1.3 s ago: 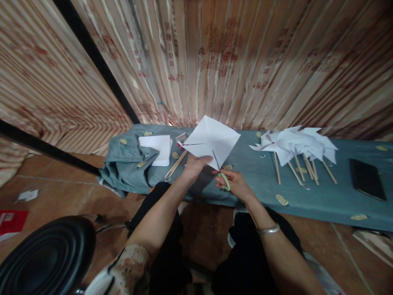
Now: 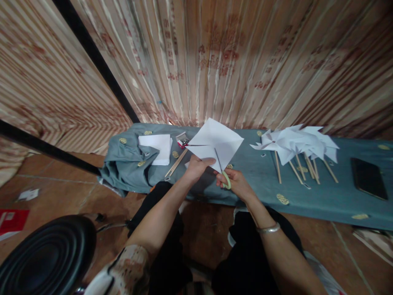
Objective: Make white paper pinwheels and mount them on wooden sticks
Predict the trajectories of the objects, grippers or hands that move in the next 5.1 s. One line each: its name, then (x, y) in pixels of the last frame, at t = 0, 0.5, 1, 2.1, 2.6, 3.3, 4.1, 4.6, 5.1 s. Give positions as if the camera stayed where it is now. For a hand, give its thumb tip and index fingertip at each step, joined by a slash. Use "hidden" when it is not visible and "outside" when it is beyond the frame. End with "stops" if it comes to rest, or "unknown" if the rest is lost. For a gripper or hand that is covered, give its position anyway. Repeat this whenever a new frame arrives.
white paper square with diagonal slits: (214, 144) (214, 145) (214, 145) (217, 152) (222, 158) (216, 139) (207, 134) stops
green-handled scissors: (223, 174) (223, 173) (223, 173) (255, 160) (255, 161) (239, 157) (224, 175) stops
left hand: (217, 161)/(213, 157) (216, 161)/(213, 158) (217, 162)/(213, 158) (210, 165)/(212, 160) (214, 168)/(215, 162) (224, 153)/(216, 145) (209, 148)/(204, 138) stops
right hand: (214, 176)/(218, 181) (214, 176)/(218, 180) (214, 176)/(216, 179) (251, 155)/(243, 158) (244, 162)/(245, 157) (229, 154)/(231, 152) (219, 177)/(213, 178) stops

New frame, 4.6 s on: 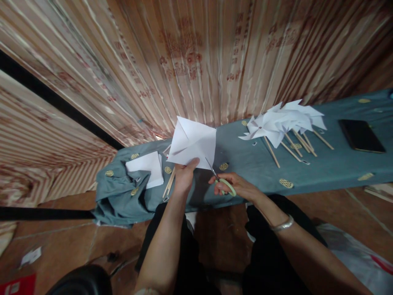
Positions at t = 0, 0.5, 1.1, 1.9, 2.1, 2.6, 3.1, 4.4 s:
white paper square with diagonal slits: (193, 144) (193, 143) (193, 143) (192, 143) (192, 144) (191, 144) (196, 145) (202, 147)
left hand: (200, 159)/(193, 150) (200, 158)/(192, 148) (200, 159)/(193, 149) (200, 160)/(195, 151) (199, 159)/(194, 151) (199, 159)/(194, 152) (202, 161)/(196, 150) (209, 165)/(203, 155)

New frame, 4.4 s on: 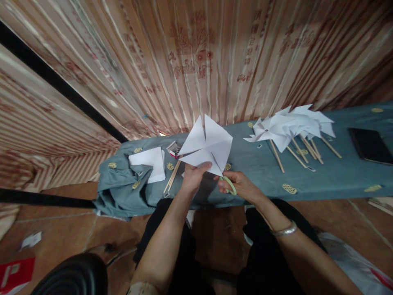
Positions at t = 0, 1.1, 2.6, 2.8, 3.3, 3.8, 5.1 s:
white paper square with diagonal slits: (207, 145) (206, 143) (209, 146) (209, 146) (208, 147) (204, 145) (223, 150)
green-handled scissors: (225, 179) (224, 180) (226, 178) (226, 178) (226, 178) (226, 184) (248, 157)
left hand: (213, 163)/(207, 153) (213, 161)/(207, 156) (215, 165)/(209, 158) (215, 165)/(208, 156) (215, 165)/(208, 157) (210, 162)/(203, 153) (211, 161)/(214, 158)
right hand: (216, 185)/(217, 184) (215, 186)/(215, 185) (216, 183)/(216, 185) (216, 184)/(216, 184) (215, 183)/(217, 184) (218, 190)/(217, 189) (233, 158)/(236, 158)

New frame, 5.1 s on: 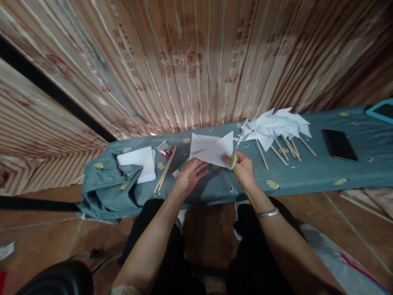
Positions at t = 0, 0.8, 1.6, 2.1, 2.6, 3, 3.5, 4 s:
white paper square with diagonal slits: (212, 149) (183, 143) (191, 145) (190, 145) (190, 144) (194, 147) (194, 146) (197, 148)
green-handled scissors: (235, 156) (211, 180) (213, 178) stops
left hand: (200, 160)/(203, 157) (192, 155)/(181, 143) (198, 158)/(188, 146) (197, 158)/(187, 146) (197, 158)/(187, 146) (200, 161)/(192, 150) (200, 161)/(194, 153) (203, 163)/(196, 157)
right hand: (221, 157)/(225, 157) (206, 186)/(203, 184) (205, 185)/(204, 183) stops

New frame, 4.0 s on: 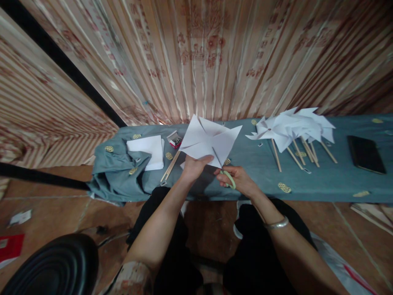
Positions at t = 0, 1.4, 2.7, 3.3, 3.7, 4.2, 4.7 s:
white paper square with diagonal slits: (209, 141) (212, 144) (227, 155) (228, 161) (223, 163) stops
green-handled scissors: (224, 173) (228, 172) (260, 160) (263, 161) stops
left hand: (214, 157)/(207, 150) (219, 159)/(212, 152) (236, 165)/(229, 160) (211, 164)/(211, 155) (219, 174)/(222, 169) (218, 175)/(220, 172) (210, 176)/(213, 173)
right hand: (215, 178)/(216, 177) (216, 176)/(218, 177) (259, 165)/(264, 161) (250, 157)/(254, 152) (228, 157)/(240, 146) (240, 154)/(243, 146) (246, 152)/(246, 145)

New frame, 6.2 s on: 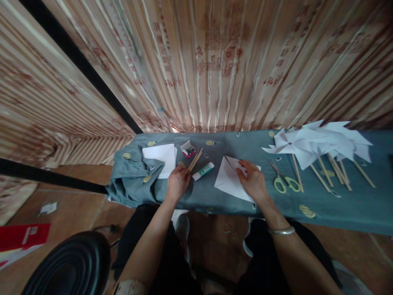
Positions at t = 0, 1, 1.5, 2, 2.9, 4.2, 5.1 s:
green and white glue stick: (203, 170) (203, 170) (203, 170) (205, 169) (257, 168) (252, 168) (249, 168)
white glue stick cap: (196, 176) (196, 176) (196, 176) (198, 175) (203, 172) (199, 178) (199, 178)
left hand: (188, 175)/(190, 175) (188, 174)/(192, 173) (191, 172)/(193, 171) (200, 177)/(200, 174) (206, 174)/(207, 167) (243, 201)/(244, 184) (244, 201)/(245, 185)
right hand: (238, 168)/(237, 162) (237, 168)/(235, 163) (236, 169)/(234, 164) (234, 170)/(232, 164) (259, 162)/(256, 168) (247, 169)/(250, 170) (241, 170)/(248, 170)

